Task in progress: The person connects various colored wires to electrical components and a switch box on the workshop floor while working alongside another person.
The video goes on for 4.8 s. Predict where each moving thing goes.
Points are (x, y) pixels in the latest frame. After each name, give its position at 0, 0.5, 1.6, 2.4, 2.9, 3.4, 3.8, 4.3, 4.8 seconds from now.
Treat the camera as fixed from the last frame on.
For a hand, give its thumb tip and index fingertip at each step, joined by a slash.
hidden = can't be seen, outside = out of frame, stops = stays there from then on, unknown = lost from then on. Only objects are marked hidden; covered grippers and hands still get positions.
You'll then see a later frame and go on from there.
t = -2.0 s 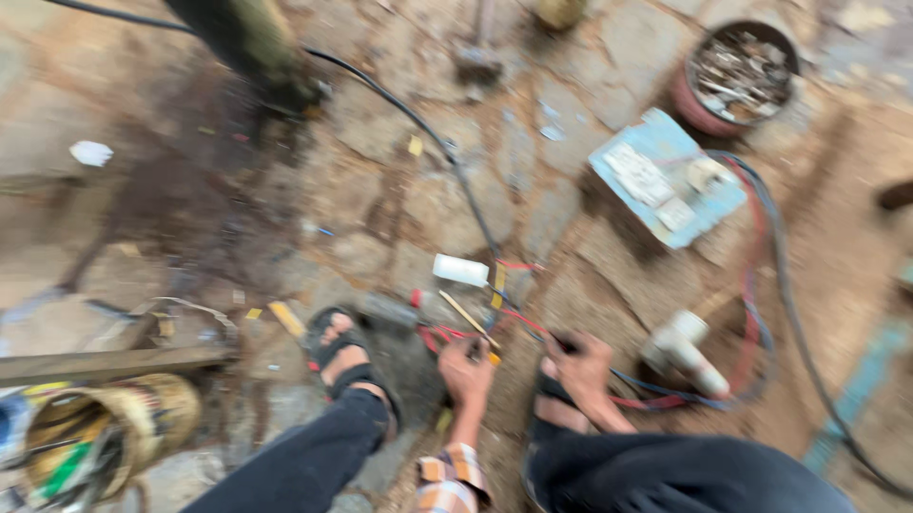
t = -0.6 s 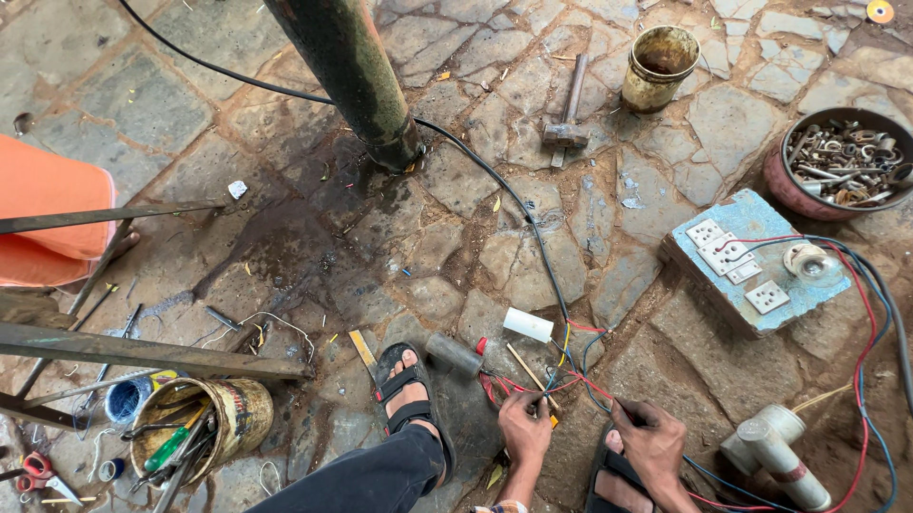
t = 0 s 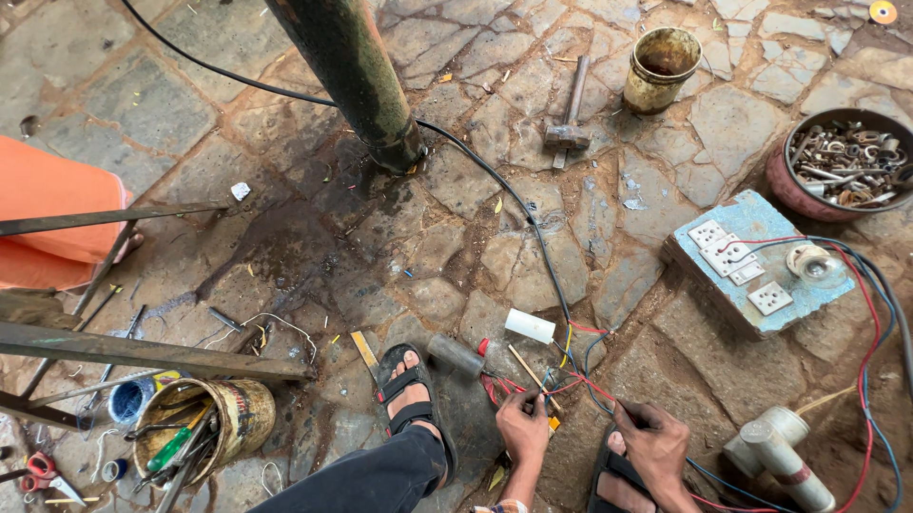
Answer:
bundle of red and blue wires: (873, 420) (860, 472) (872, 436) (870, 417) (884, 480) (870, 475) (875, 433) (886, 467) (885, 461)
left hand: (538, 395)/(534, 392) (538, 402)/(533, 395) (541, 402)/(539, 397) (537, 397)/(534, 393) (548, 409)/(543, 407) (549, 403)/(540, 410) (549, 400)/(539, 398) (545, 397)/(539, 401) (557, 406)/(548, 405)
right hand: (616, 407)/(621, 399) (614, 410)/(620, 408) (616, 412)/(621, 404) (614, 411)/(621, 403) (625, 420)/(635, 423) (621, 414)/(625, 411) (616, 409)/(624, 405) (628, 412)/(634, 411) (627, 411)/(632, 409)

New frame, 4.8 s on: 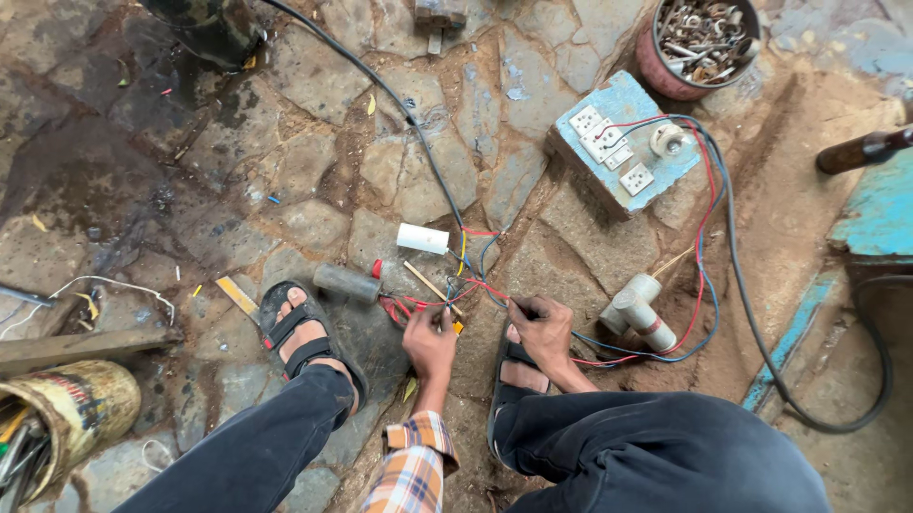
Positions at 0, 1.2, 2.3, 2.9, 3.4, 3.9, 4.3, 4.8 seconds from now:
bundle of red and blue wires: (708, 302) (703, 300) (711, 301) (705, 311) (678, 329) (609, 328) (620, 324) (623, 327)
left hand: (448, 312)/(440, 313) (495, 287)/(502, 302) (500, 299)/(508, 306) (501, 299)/(513, 313) (501, 298)/(511, 318) (515, 298)/(519, 307) (465, 304)/(451, 299) (452, 309)/(445, 300)
right hand: (511, 304)/(516, 301) (627, 270)/(612, 243) (699, 137)/(711, 130) (682, 118)/(685, 108) (615, 236)/(617, 238) (524, 317)/(528, 322) (547, 309)/(536, 308) (555, 301)/(544, 299)

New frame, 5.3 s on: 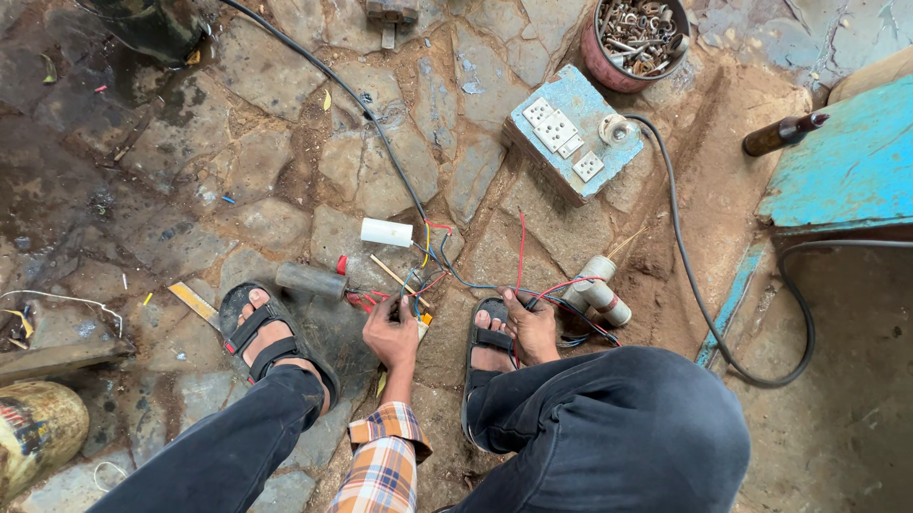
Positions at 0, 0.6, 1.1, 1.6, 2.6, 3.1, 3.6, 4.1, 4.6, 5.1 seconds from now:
white cylindrical capacitor: (387, 232) (387, 232) (387, 232) (387, 232) (413, 218) (447, 276) (485, 342) (695, 370) (660, 366) (593, 382)
cream cylindrical capacitor: hidden hidden hidden hidden (443, 296) (518, 307) (609, 320) (720, 337) (629, 344) (577, 348)
grey capacitor with red leads: (311, 281) (311, 281) (311, 281) (311, 281) (371, 282) (384, 294) (462, 320) (515, 355) (560, 385) (599, 411)
bundle of red and blue wires: (571, 311) (572, 312) (565, 315) (583, 321) (581, 318) (575, 312) (558, 298) (740, 315) (700, 374) (653, 393)
black cable with colored wire ends: (381, 135) (381, 135) (381, 135) (381, 135) (381, 135) (381, 135) (330, 112) (231, 163) (436, 174) (436, 174)
left hand: (402, 300)/(395, 294) (403, 300)/(397, 291) (413, 312)/(397, 297) (415, 303)/(403, 292) (446, 243)/(453, 218) (457, 274)/(455, 260) (352, 157)/(375, 164) (245, 132)/(261, 137) (407, 177)/(407, 170) (537, 240)/(531, 241)
right hand: (507, 293)/(497, 291) (508, 292)/(498, 291) (471, 276)/(479, 287) (460, 300)/(459, 305) (472, 267)/(464, 279) (469, 256)/(468, 276) (502, 290)/(507, 310) (759, 340)/(739, 346) (701, 312)/(682, 323) (604, 348)/(611, 352)

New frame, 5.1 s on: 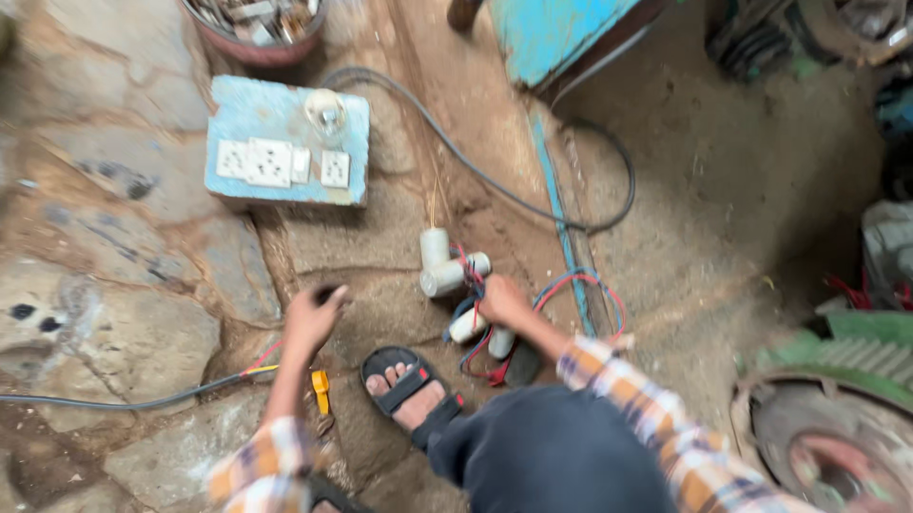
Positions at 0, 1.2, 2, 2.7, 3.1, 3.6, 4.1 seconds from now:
white cylindrical capacitor: (502, 341) (568, 328) (505, 316) (441, 303) (441, 303) (457, 277) (649, 303)
cream cylindrical capacitor: (468, 325) (539, 303) (527, 308) (517, 313) (637, 353) (616, 324) hidden
grey capacitor with red leads: (524, 363) hidden hidden (536, 347) (651, 391) (627, 362) hidden
bundle of red and blue wires: (549, 299) (538, 254) (532, 264) (581, 277) (647, 332) (660, 320) (625, 301)
taped pair of off-white capacitors: (448, 265) (537, 263) (527, 267) (518, 270) (674, 317) (692, 303) (660, 289)
left hand: (342, 291)/(342, 292) (392, 280)/(386, 283) (492, 261)/(479, 259) (392, 279)/(392, 281) (433, 368)/(444, 333) (442, 283)/(414, 274) (589, 333)/(583, 306)
right hand: (487, 302)/(496, 296) (547, 265)/(551, 263) (494, 265)/(481, 278) (537, 272)/(523, 268) (704, 326)/(699, 345) (747, 331)/(707, 338) (602, 287)/(590, 290)

